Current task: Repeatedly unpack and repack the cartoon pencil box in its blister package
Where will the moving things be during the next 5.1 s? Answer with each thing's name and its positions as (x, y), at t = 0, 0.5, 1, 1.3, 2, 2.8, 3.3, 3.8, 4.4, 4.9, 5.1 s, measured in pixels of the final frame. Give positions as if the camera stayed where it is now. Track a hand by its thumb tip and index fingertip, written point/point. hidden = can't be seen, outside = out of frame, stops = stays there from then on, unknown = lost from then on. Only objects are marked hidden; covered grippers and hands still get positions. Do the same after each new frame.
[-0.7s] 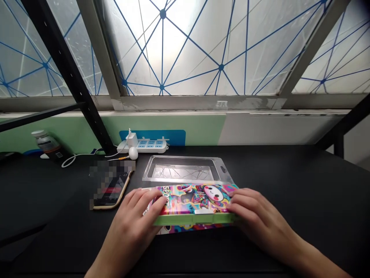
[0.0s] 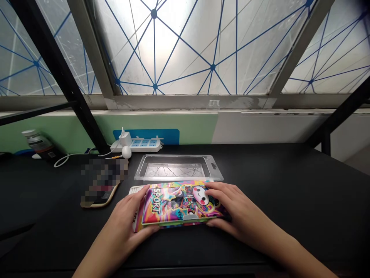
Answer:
green cartoon pencil box: (182, 204) (192, 211) (191, 206) (188, 205) (176, 198) (172, 198) (183, 199) (183, 195) (172, 155) (179, 164) (175, 165)
left hand: (150, 219)/(149, 187) (150, 225)/(147, 185) (151, 219)/(150, 189) (149, 215)/(149, 194) (150, 212)/(146, 186) (137, 211)/(151, 195) (145, 209)/(144, 185) (143, 207)/(138, 181) (154, 165)/(148, 150) (168, 181)/(164, 165) (179, 174)/(175, 158)
right hand: (210, 218)/(205, 194) (224, 180)/(220, 186) (234, 199)/(221, 190) (229, 213)/(221, 190) (194, 195)/(192, 186) (187, 196)/(185, 193) (225, 223)/(218, 180) (221, 205)/(216, 182) (204, 160)/(201, 149) (204, 170)/(197, 166) (184, 216)/(177, 194)

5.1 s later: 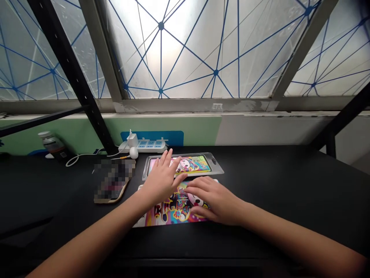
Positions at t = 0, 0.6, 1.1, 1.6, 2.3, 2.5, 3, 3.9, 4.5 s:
green cartoon pencil box: (180, 164) (176, 165) (173, 167) (170, 168) (172, 168) (173, 168) (174, 171) (187, 173) (188, 175)
clear plastic blister tray: (183, 166) (177, 166) (174, 170) (171, 170) (176, 169) (176, 168) (176, 172) (188, 175) (186, 175)
cartoon printed backing card: (182, 203) (198, 210) (227, 192) (229, 172) (238, 174) (238, 172) (247, 177) (238, 179) (220, 176)
left hand: (185, 173)/(181, 158) (181, 171)/(178, 159) (177, 171)/(176, 164) (178, 172)/(176, 164) (177, 172)/(176, 163) (178, 172)/(177, 163) (183, 180)/(180, 167) (161, 148)/(164, 148) (152, 147)/(165, 148)
right hand: (190, 210)/(183, 191) (188, 204)/(190, 190) (213, 176)/(222, 176) (209, 158)/(212, 161) (214, 163)/(219, 166) (216, 160)/(219, 164) (212, 163)/(218, 166) (213, 165)/(220, 168) (186, 164)/(187, 159)

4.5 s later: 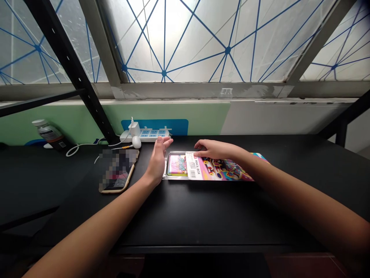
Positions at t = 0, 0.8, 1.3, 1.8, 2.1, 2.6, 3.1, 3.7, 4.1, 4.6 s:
green cartoon pencil box: (197, 165) hidden hidden hidden hidden (198, 149) (198, 151) (198, 159) stops
clear plastic blister tray: (198, 166) hidden hidden hidden hidden (200, 150) (199, 153) (199, 161) (202, 158) (202, 159)
cartoon printed backing card: (228, 167) (210, 166) (208, 166) (205, 159) (203, 156) (200, 156) (199, 158) (199, 168) stops
left hand: (158, 136)/(171, 138) (174, 158)/(175, 145) (170, 151)/(163, 140) (168, 140)/(167, 146) (164, 136)/(167, 143) (173, 141)/(170, 148) (170, 142)/(176, 146) (189, 171)/(187, 150) (183, 164)/(180, 140) (181, 168)/(180, 145)
right hand: (193, 155)/(194, 150) (224, 152)/(223, 155) (221, 152)/(222, 155) (222, 154)/(226, 146) (222, 152)/(229, 145) (228, 154)/(234, 155) (225, 157)/(223, 149) (213, 169)/(208, 158) (221, 170)/(215, 146) (217, 171)/(214, 147)

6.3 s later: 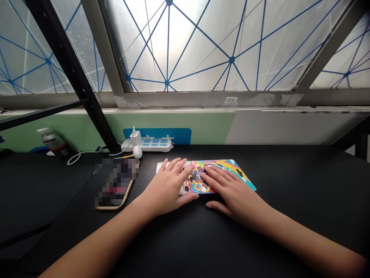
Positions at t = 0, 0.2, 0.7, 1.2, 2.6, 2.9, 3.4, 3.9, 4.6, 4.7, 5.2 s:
green cartoon pencil box: (198, 173) (197, 174) (194, 176) (190, 175) (181, 167) (184, 165) (192, 165) stops
clear plastic blister tray: (199, 174) (198, 175) (193, 178) (191, 176) (183, 168) (187, 165) (196, 166) stops
cartoon printed backing card: (205, 177) (205, 176) (231, 174) (251, 178) (261, 171) (241, 159) (197, 203) (200, 201) (204, 202) stops
left hand: (196, 195)/(193, 168) (196, 193)/(186, 164) (195, 192)/(186, 164) (196, 191)/(193, 167) (179, 171)/(175, 162) (175, 167)/(176, 159) (178, 168)/(182, 164) (177, 168)/(181, 164) (173, 169)/(181, 164) stops
right hand: (207, 201)/(199, 175) (215, 198)/(204, 173) (221, 189)/(214, 167) (225, 187)/(216, 175) (238, 173)/(222, 165) (249, 169)/(230, 150) (162, 241)/(159, 203) (167, 223)/(162, 197) (169, 222)/(166, 196) (168, 222)/(166, 195) (193, 168)/(193, 169)

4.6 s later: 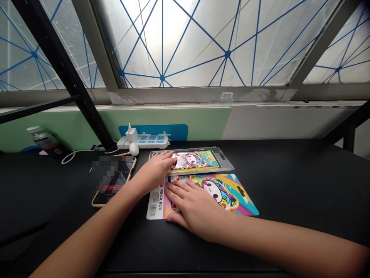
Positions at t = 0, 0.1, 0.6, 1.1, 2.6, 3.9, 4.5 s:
green cartoon pencil box: (188, 161) (189, 162) (187, 162) (187, 162) (203, 200) (205, 199) (201, 195)
left hand: (170, 165)/(177, 160) (170, 165)/(177, 161) (170, 164)/(178, 160) (173, 162)/(177, 155) (168, 221)/(167, 191) (165, 207)/(167, 193) (164, 201)/(166, 186)
right hand: (166, 217)/(163, 192) (165, 217)/(163, 191) (189, 163)/(189, 165) (201, 165)/(200, 154) (235, 223)/(226, 190) (240, 201)/(235, 201) (227, 198)/(223, 170)

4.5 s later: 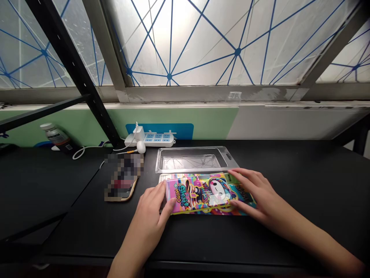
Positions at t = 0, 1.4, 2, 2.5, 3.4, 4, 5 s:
green cartoon pencil box: (207, 194) (201, 195) (204, 194) (206, 194) (198, 158) (194, 159) (188, 159)
cartoon printed backing card: (205, 194) (205, 194) (205, 194) (205, 194) (205, 194) (205, 194) (218, 203)
left hand: (172, 198)/(173, 183) (160, 200)/(168, 182) (169, 202)/(166, 181) (160, 206)/(166, 183) (174, 170)/(162, 151) (177, 172)/(172, 157) (194, 167)/(188, 154)
right hand: (232, 197)/(229, 170) (224, 212)/(220, 211) (250, 225)/(234, 189) (246, 215)/(236, 184) (230, 170)/(227, 150) (220, 168)/(217, 152) (207, 195)/(207, 180)

